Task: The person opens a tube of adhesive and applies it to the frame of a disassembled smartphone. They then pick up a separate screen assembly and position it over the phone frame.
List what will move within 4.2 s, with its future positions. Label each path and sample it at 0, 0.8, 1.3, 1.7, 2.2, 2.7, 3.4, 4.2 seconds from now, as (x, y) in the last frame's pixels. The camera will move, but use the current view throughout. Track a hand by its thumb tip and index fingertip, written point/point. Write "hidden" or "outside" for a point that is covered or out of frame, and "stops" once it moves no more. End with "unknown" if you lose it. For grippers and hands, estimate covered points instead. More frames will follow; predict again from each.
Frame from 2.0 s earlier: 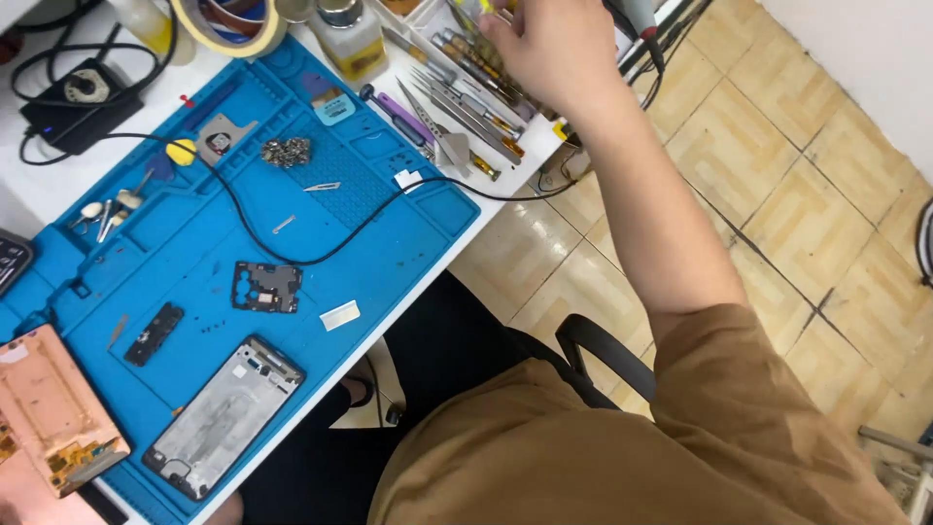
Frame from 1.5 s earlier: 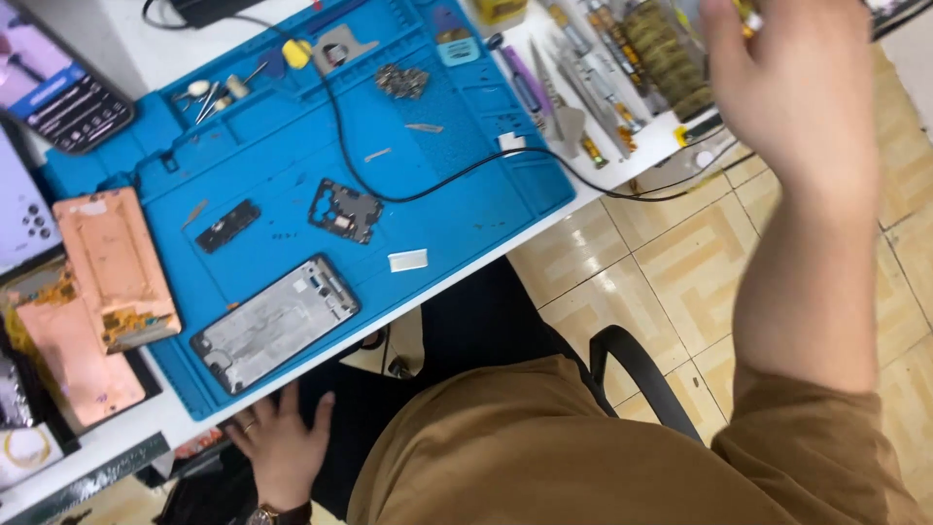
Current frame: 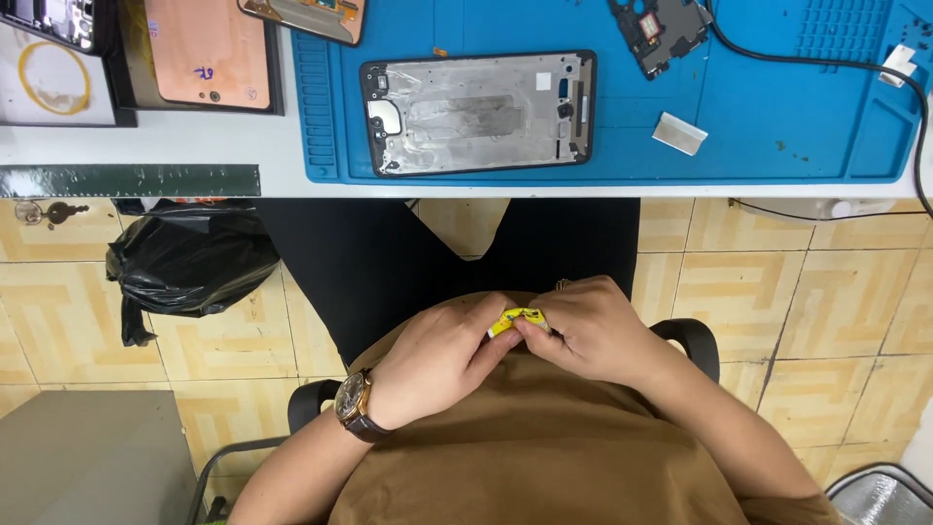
yellow adhesive tube: (515, 319) (567, 317) (555, 336) (534, 352) (482, 365) (391, 325) (498, 269) (483, 263)
blue tube cap: hidden (512, 323) (495, 334) (482, 343) (401, 338) (407, 291) (416, 229) (393, 234)
left hand: (517, 335)/(501, 328) (520, 332)/(506, 314) (498, 332)/(471, 346) (477, 321)/(460, 336) (384, 347)/(365, 337) (306, 266)/(281, 329) (380, 222)/(363, 131) (411, 230)/(406, 214)
right hand: (522, 325)/(540, 337) (555, 314)/(577, 335) (525, 359)/(509, 314) (499, 365)/(490, 315) (432, 360)/(427, 300) (384, 274)/(371, 259) (438, 250)/(444, 177) (439, 246)/(446, 208)

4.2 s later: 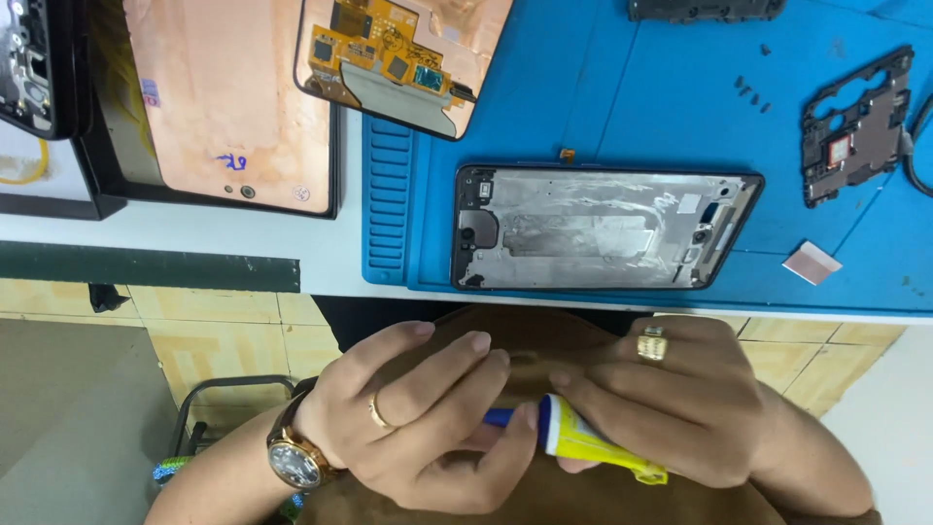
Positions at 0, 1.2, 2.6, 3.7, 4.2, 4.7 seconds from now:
yellow adhesive tube: (593, 440) outside outside outside outside outside
blue tube cap: (499, 419) outside hidden outside outside outside
left hand: (531, 433)/(529, 418) outside outside outside outside outside
right hand: (559, 446)/(563, 382) outside outside outside outside outside

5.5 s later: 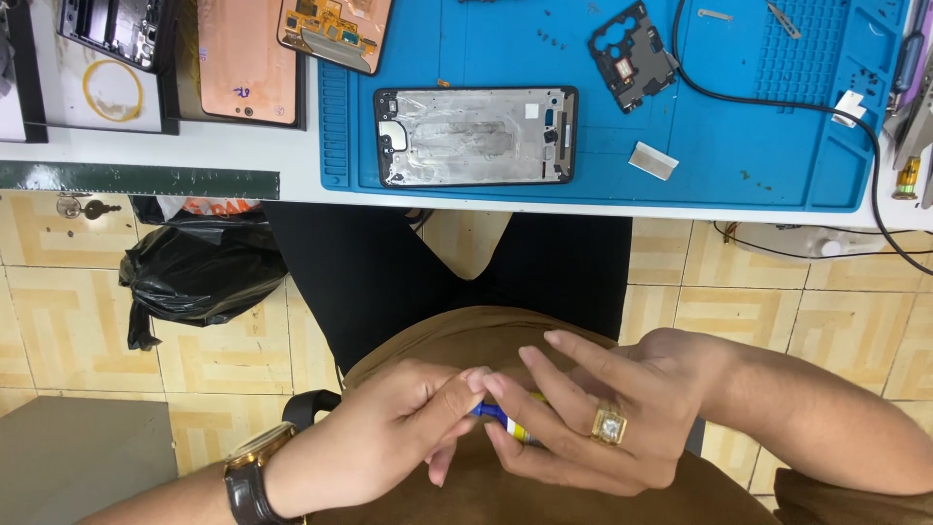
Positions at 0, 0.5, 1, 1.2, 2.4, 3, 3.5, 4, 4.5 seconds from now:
yellow adhesive tube: (525, 424) (554, 344) (548, 307) (549, 323) (532, 374) (551, 340) (535, 352) (554, 391) (544, 349)
blue tube cap: (483, 410) (490, 355) (497, 308) (495, 315) (481, 366) (500, 339) (482, 361) (488, 370) (493, 356)
left hand: (481, 376)/(443, 457) (503, 329)/(477, 334) (489, 314)/(470, 315) (482, 321)/(463, 331) (481, 378)/(477, 365) (498, 340)/(477, 336) (470, 347)/(454, 407) (496, 342)/(489, 387) (513, 381)/(480, 348)
right hand: (502, 423)/(491, 416) (498, 334)/(512, 312) (493, 321)/(504, 298) (490, 344)/(504, 304) (486, 384)/(498, 348) (501, 365)/(514, 320) (510, 381)/(501, 377) (512, 381)/(509, 376) (496, 363)/(513, 326)

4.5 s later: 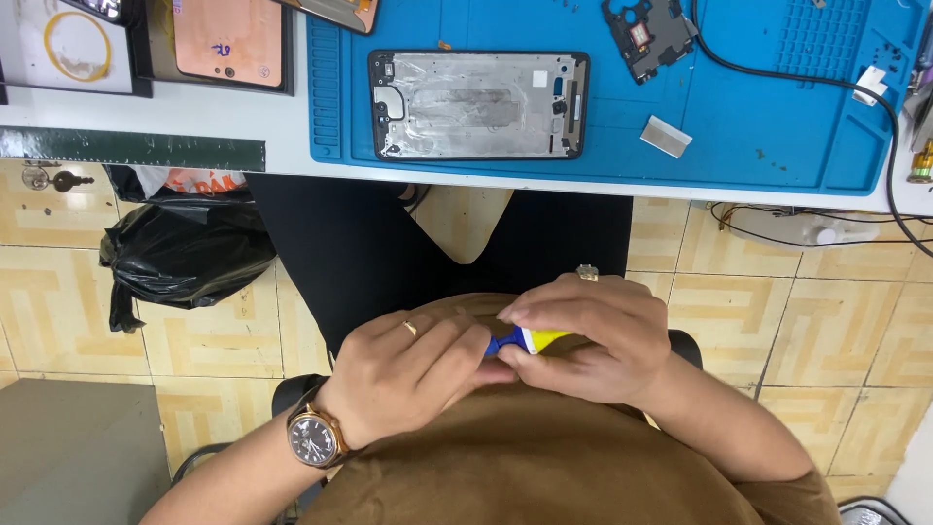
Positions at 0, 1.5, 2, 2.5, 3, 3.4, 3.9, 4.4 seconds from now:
yellow adhesive tube: (547, 340) (600, 406) (555, 292) (530, 323) (603, 326) (630, 241) (563, 116) (445, 39)
blue tube cap: (493, 347) (493, 387) (488, 316) (462, 307) (436, 298) (386, 247) (289, 90) (260, 82)
left hand: (514, 374)/(478, 338) (537, 409)/(527, 424) (494, 334)/(508, 308) (494, 326)/(472, 320) (428, 299)/(434, 324) (401, 252)/(398, 238) (299, 89)/(296, 61) (306, 93)/(291, 52)
right hand: (496, 354)/(515, 316) (535, 402)/(545, 402) (527, 320)/(522, 288) (496, 338)/(510, 303) (567, 322)/(592, 305) (603, 271)/(613, 223) (512, 142)/(530, 95) (419, 50)/(436, 27)

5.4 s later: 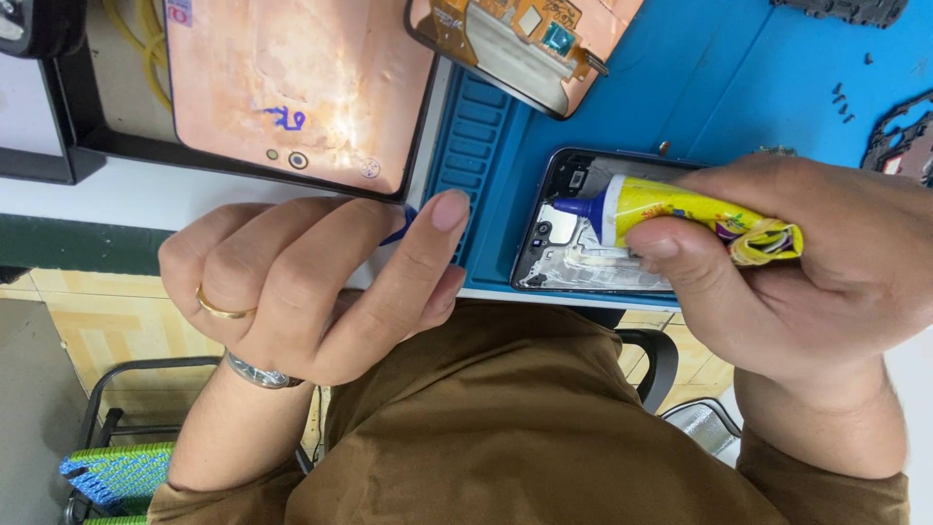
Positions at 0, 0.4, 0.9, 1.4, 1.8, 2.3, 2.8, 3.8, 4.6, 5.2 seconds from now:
yellow adhesive tube: (679, 219) (681, 216) (683, 215) (684, 212) (684, 207) (692, 200) (691, 200) (696, 191) stops
left hand: (446, 281)/(452, 204) (440, 279)/(452, 201) (437, 275)/(451, 196) (435, 276)/(453, 196) (443, 281)/(454, 197) (443, 284)/(454, 200) (444, 285)/(454, 198) (442, 282)/(456, 197) (440, 284)/(456, 197) (546, 332)/(545, 278)
right hand: (632, 238)/(676, 177) (637, 232)/(678, 176) (632, 234)/(683, 177) (642, 226)/(684, 172) (646, 223)/(691, 170) (647, 217)/(689, 168) (650, 211)/(690, 165) (652, 201)/(669, 178) (651, 195)/(671, 174) (654, 209)/(697, 158)

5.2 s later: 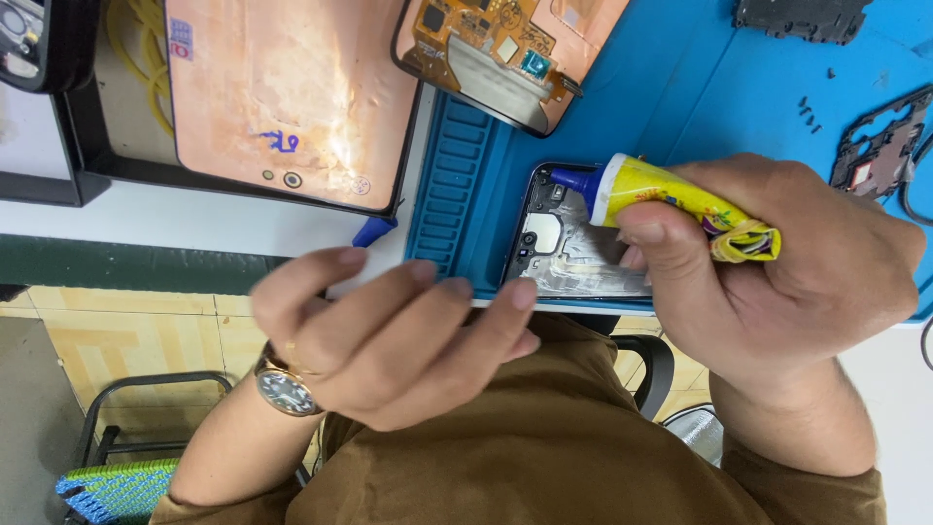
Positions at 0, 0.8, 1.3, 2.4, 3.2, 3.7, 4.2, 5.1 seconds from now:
yellow adhesive tube: (669, 200) (652, 231) (622, 255) (626, 269) (617, 259) (629, 260) (644, 259) (670, 261)
left hand: (527, 337)/(525, 287) (568, 319)/(564, 275) (572, 318)/(559, 278) (571, 313)/(558, 281) (568, 314)/(548, 286) (571, 314)/(559, 279) (570, 309)/(562, 278) (575, 307)/(563, 279)
right hand: (625, 219)/(667, 170) (608, 250)/(678, 210) (576, 264)/(657, 234) (582, 278)/(658, 244) (569, 271)/(646, 233) (590, 264)/(661, 240) (602, 270)/(679, 244) (627, 265)/(704, 246)

